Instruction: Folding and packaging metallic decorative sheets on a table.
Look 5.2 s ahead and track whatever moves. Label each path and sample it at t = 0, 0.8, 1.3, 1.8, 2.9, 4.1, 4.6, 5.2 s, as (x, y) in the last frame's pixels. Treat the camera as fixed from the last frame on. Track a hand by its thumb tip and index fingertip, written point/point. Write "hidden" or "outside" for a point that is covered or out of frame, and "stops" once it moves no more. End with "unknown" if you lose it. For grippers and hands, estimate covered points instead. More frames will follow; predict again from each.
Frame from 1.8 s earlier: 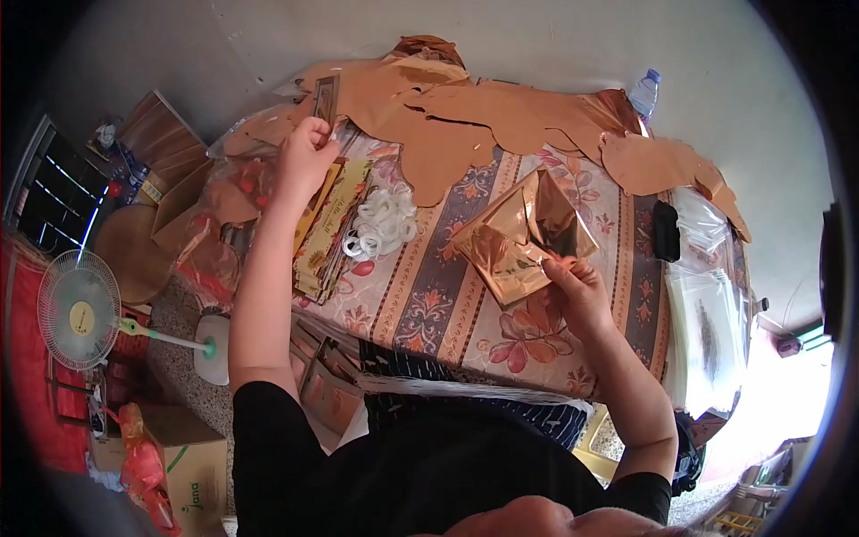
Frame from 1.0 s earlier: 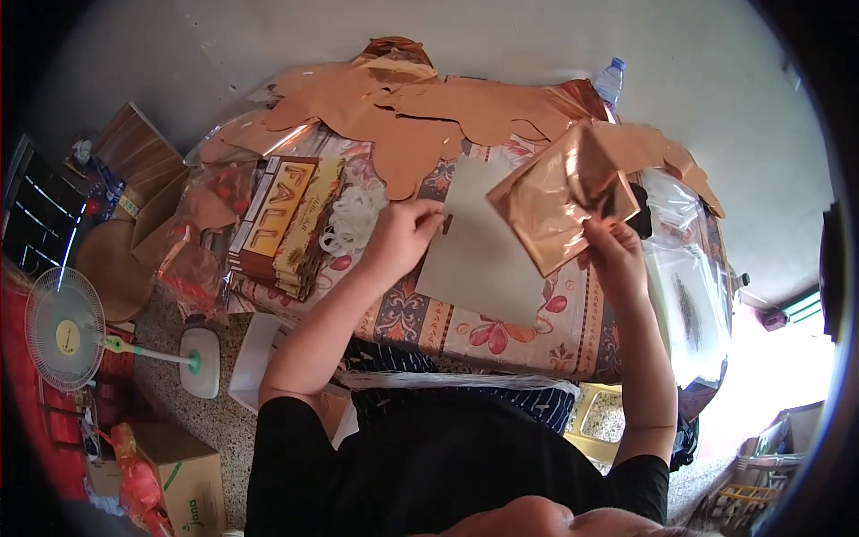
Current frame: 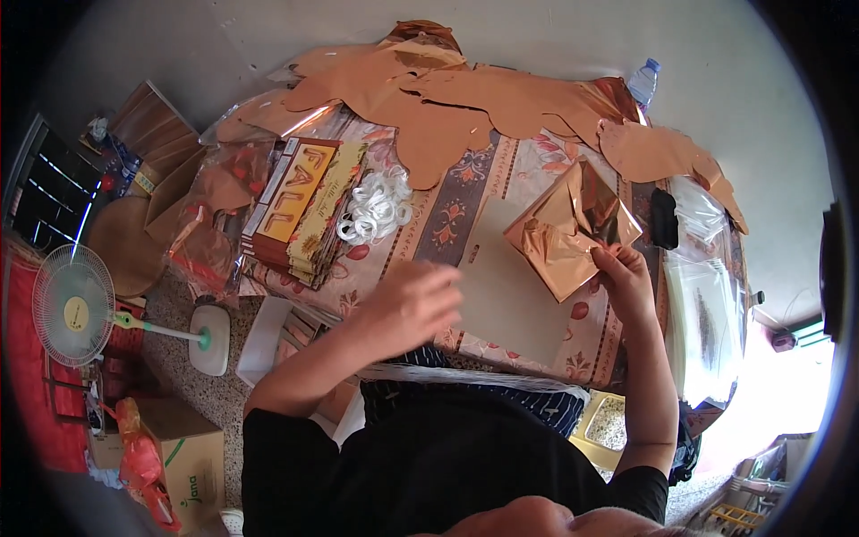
folded copper foil sheet: (572, 230) (584, 216) (534, 282) (536, 288) (531, 291) (557, 288) stops
left hand: (455, 316)/(452, 295) (504, 277)/(514, 269) (469, 314)/(480, 290) (512, 316)/(523, 272) (491, 325)/(513, 265) (527, 309)/(544, 269) (562, 344)/(568, 334) (560, 357)/(567, 349)
right hand: (599, 248)/(599, 258) (611, 237)/(606, 243) (562, 284)/(562, 292) (563, 291)/(566, 298) (531, 329)/(562, 249) (551, 287)/(566, 236) (549, 286)/(563, 239) unknown

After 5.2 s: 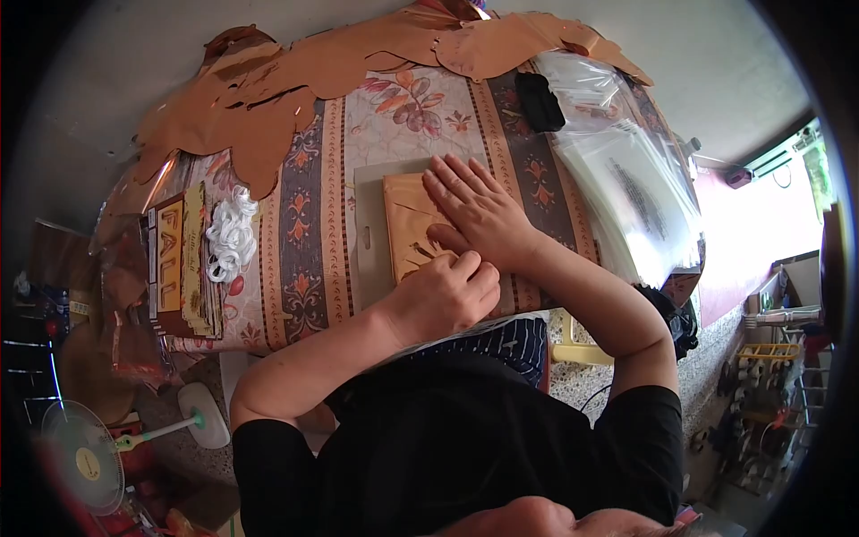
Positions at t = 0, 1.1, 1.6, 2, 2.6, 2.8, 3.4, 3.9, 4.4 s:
folded copper foil sheet: (432, 226) (431, 227) (430, 227) (432, 225) (437, 228) (438, 228) (475, 218) (488, 212) (480, 194)
printed backing card with grey back: (425, 238) (425, 238) (425, 238) (425, 238) (434, 239) (437, 238) (474, 226) (484, 222) (476, 212)
left hand: (476, 296)/(480, 284) (482, 280)/(478, 281) (476, 297)/(477, 286) (443, 312)/(456, 289) (420, 286)/(408, 199) (420, 290)/(408, 200) (467, 272)/(455, 190) (437, 176)/(436, 155) (598, 206)/(597, 203)

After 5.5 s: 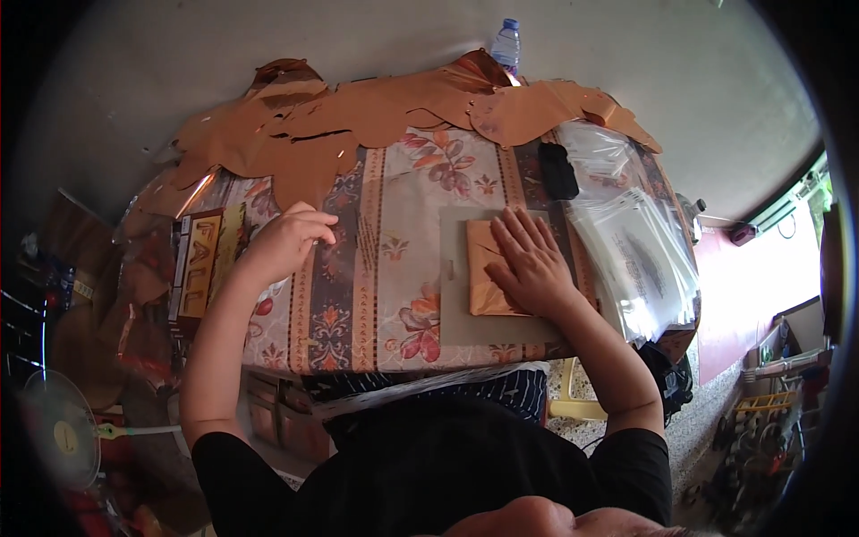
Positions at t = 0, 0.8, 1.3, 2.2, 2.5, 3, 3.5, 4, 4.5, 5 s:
folded copper foil sheet: (502, 267) (502, 267) (502, 267) (481, 265) (469, 270) stops
printed backing card with grey back: (497, 275) (497, 275) (497, 275) (481, 274) (464, 278) stops
clear plastic bag with warning text: (380, 248) (359, 269) (363, 267) (363, 267) (363, 267) (361, 266) (361, 270) stops
left hand: (320, 236)/(328, 238) (370, 319)/(373, 282) (440, 291)/(438, 267) (440, 268)/(431, 247) (416, 286)/(413, 270) (406, 274)/(402, 264) (391, 269)/(386, 254) (396, 264)/(399, 251) (398, 301)/(400, 287) (394, 321)/(387, 320)
right hand: (493, 267)/(501, 221) (495, 265)/(503, 219) (493, 264)/(502, 219) (476, 265)/(480, 217) (461, 271)/(469, 221) (461, 270)/(471, 219) (458, 271)/(456, 228) (458, 271)/(456, 227) unknown

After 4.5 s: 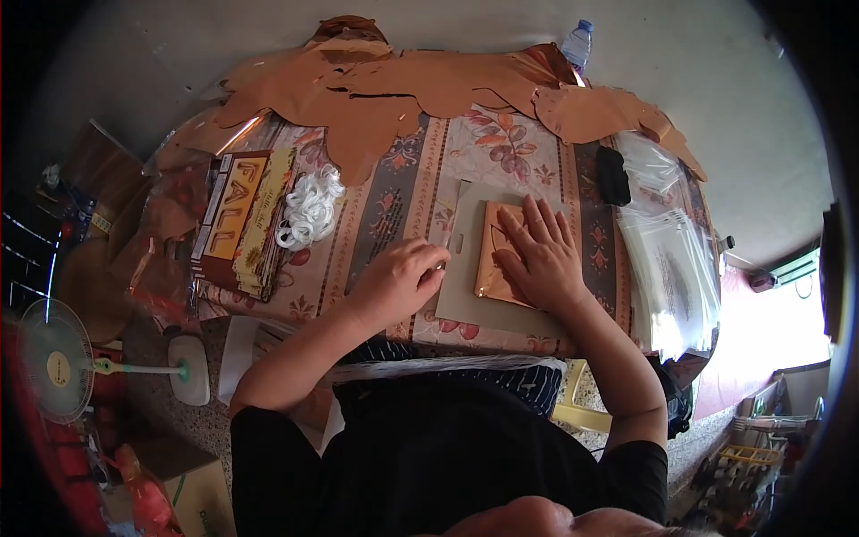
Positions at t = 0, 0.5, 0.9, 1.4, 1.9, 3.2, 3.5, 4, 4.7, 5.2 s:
clear plastic bag with warning text: (408, 239) (406, 240) (406, 238) (413, 240) (417, 238) (420, 235) (420, 234) (424, 236) (463, 246) (490, 254)
left hand: (440, 274)/(444, 260) (433, 293)/(426, 291) (447, 295)/(441, 292) (464, 254)/(457, 220) (482, 258)/(482, 207) (463, 251)/(467, 240) (466, 243)/(474, 235) (478, 252)/(476, 246) unknown

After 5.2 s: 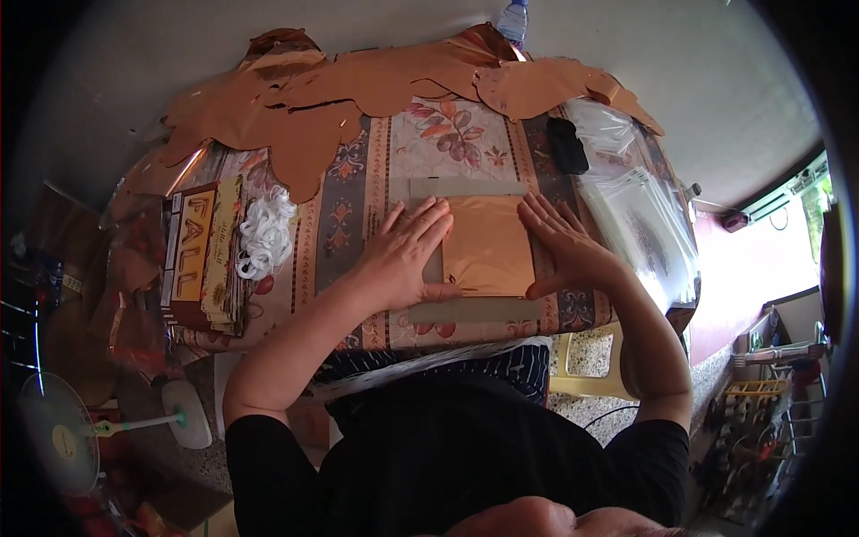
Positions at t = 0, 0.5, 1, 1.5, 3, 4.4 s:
folded copper foil sheet: (487, 246) (488, 248) (483, 248) (473, 253) (442, 230) (440, 222)
printed backing card with grey back: (472, 250) (473, 252) (471, 251) (461, 256) (436, 226) (433, 220)
clear plastic bag with warning text: (454, 247) (460, 250) (458, 249) (455, 252) (437, 230) (436, 225)

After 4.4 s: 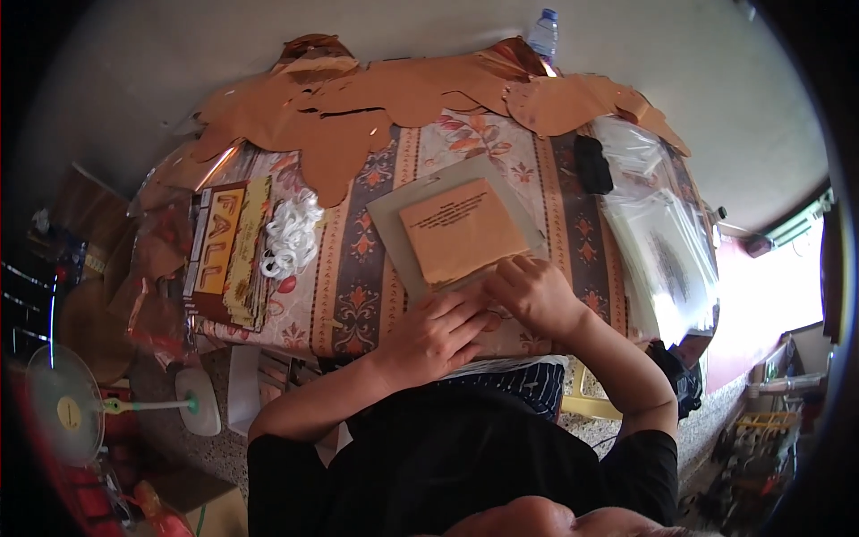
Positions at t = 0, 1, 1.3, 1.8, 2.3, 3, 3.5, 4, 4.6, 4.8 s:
left hand: (475, 348)/(492, 319) (496, 265)/(494, 241) (497, 256)/(497, 243) (493, 246)/(493, 240) (500, 259)/(496, 242) (453, 269)/(464, 235) (455, 273)/(467, 237) (458, 275)/(468, 238) (451, 278)/(468, 241) (438, 278)/(458, 245)
right hand: (501, 295)/(505, 287) (624, 173)/(622, 172) (628, 177)/(627, 177) (574, 294)/(573, 286) (541, 258)/(541, 250) (493, 305)/(491, 293) (472, 316)/(469, 302) (477, 325)/(472, 308) (682, 283)/(667, 297) (580, 325)/(591, 330)

